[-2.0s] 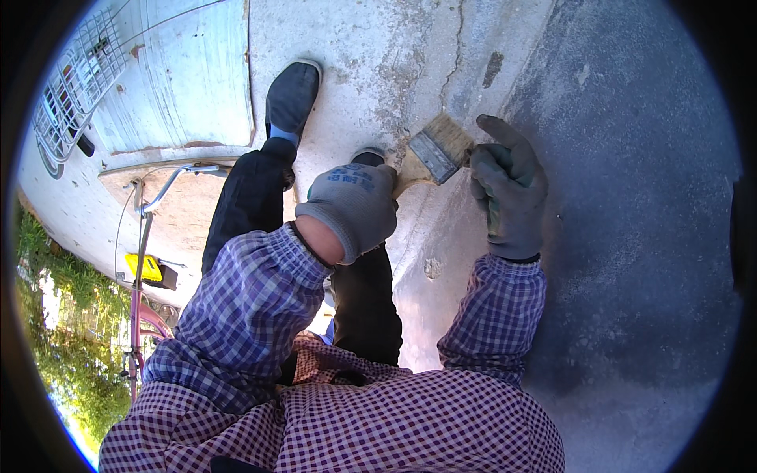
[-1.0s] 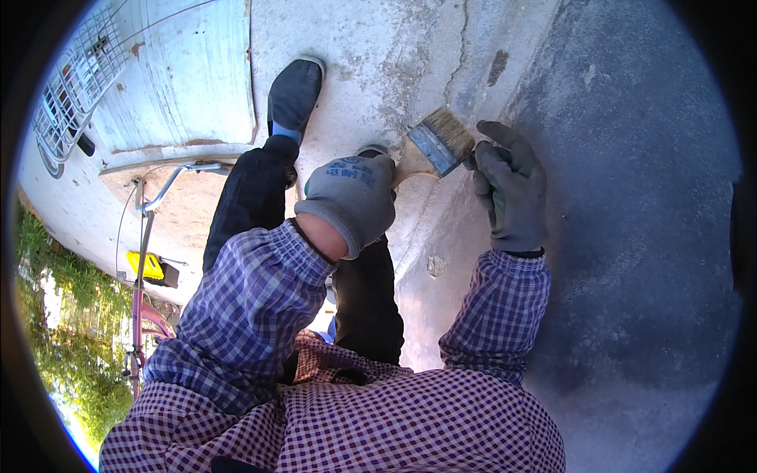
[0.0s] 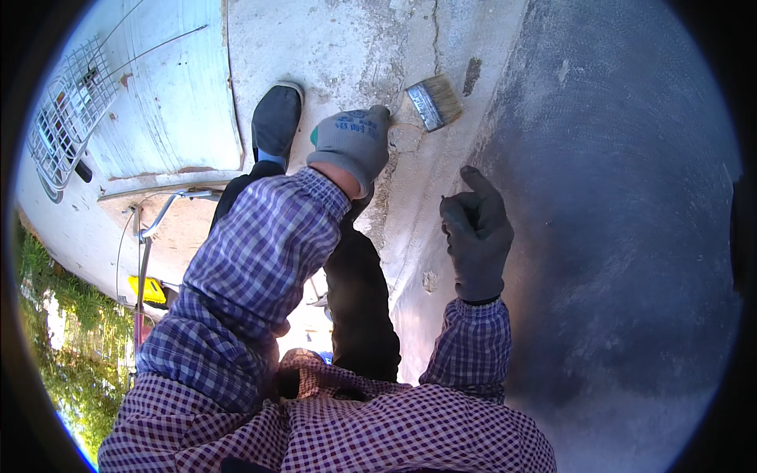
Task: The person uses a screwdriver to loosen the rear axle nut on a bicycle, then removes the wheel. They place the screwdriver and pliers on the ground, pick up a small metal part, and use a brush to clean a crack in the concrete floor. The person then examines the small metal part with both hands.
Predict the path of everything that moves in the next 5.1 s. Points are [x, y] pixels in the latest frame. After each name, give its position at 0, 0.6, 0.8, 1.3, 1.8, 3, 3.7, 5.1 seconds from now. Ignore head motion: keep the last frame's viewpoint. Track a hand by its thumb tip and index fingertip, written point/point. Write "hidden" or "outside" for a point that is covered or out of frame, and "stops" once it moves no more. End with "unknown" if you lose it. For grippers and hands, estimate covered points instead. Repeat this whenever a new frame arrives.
wooden-handled paintbrush: [418, 109] [451, 69] [454, 80] [454, 80] [454, 80] hidden hidden hidden
small metal bolt: [444, 197] [424, 198] [400, 307] hidden hidden hidden hidden hidden
left hand: [375, 133]/[376, 123] [408, 73]/[408, 61] [332, 175]/[341, 164] outside [236, 451]/[246, 450] [240, 431]/[241, 426] [215, 425]/[212, 419] [138, 445]/[134, 436]
right hand: [449, 207]/[468, 173] [430, 215]/[444, 184] [417, 329]/[437, 281] unknown

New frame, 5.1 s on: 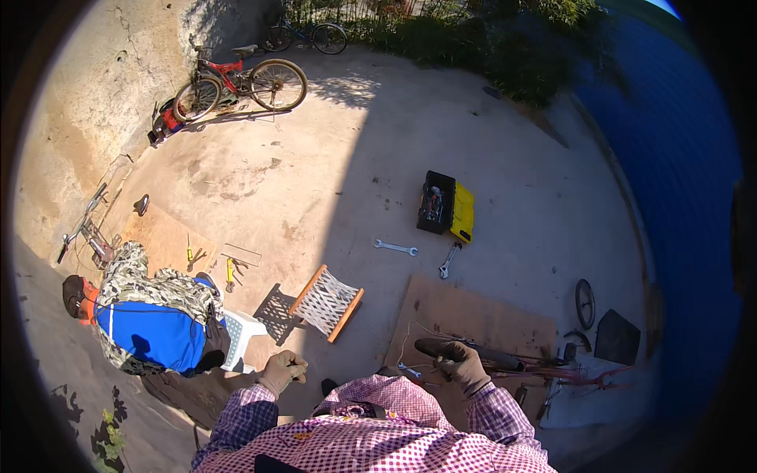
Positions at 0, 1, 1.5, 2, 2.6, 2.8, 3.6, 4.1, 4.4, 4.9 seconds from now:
small metal bolt: hidden hidden hidden hidden hidden [429, 387] [424, 372] [429, 378] stops
left hand: [305, 368]/[305, 365] [480, 275]/[482, 280] [501, 305]/[505, 307] [446, 375]/[449, 376] [420, 375]/[422, 376] [424, 375]/[426, 376] [421, 370]/[423, 370] [427, 377]/[429, 377] stops
right hand: [441, 360]/[438, 349] [509, 382]/[510, 382] [518, 383]/[522, 377] [461, 400]/[466, 398] [430, 388]/[433, 388] [430, 387]/[432, 388] [425, 374]/[427, 374] [432, 379]/[432, 379] stops

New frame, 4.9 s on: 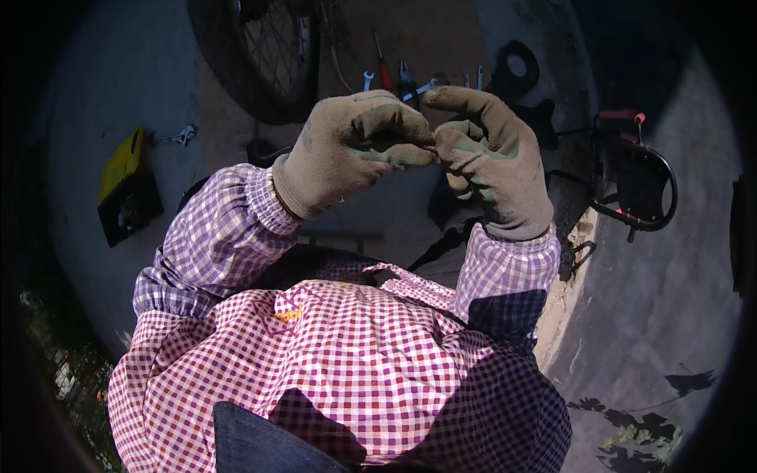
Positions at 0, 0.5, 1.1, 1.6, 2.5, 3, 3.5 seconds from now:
small metal bolt: [433, 145] [427, 149] [428, 141] [420, 134] [413, 135] stops
left hand: [421, 165]/[422, 135] [416, 168]/[418, 138] [417, 166]/[421, 134] [410, 164]/[411, 135] [400, 144]/[406, 119] [400, 144]/[399, 127] [397, 142]/[403, 120]
right hand: [443, 142]/[437, 100] [437, 153]/[427, 102] [448, 149]/[426, 100] [436, 140]/[428, 96] [425, 122]/[430, 92] [417, 128]/[427, 93] [417, 122]/[423, 96]

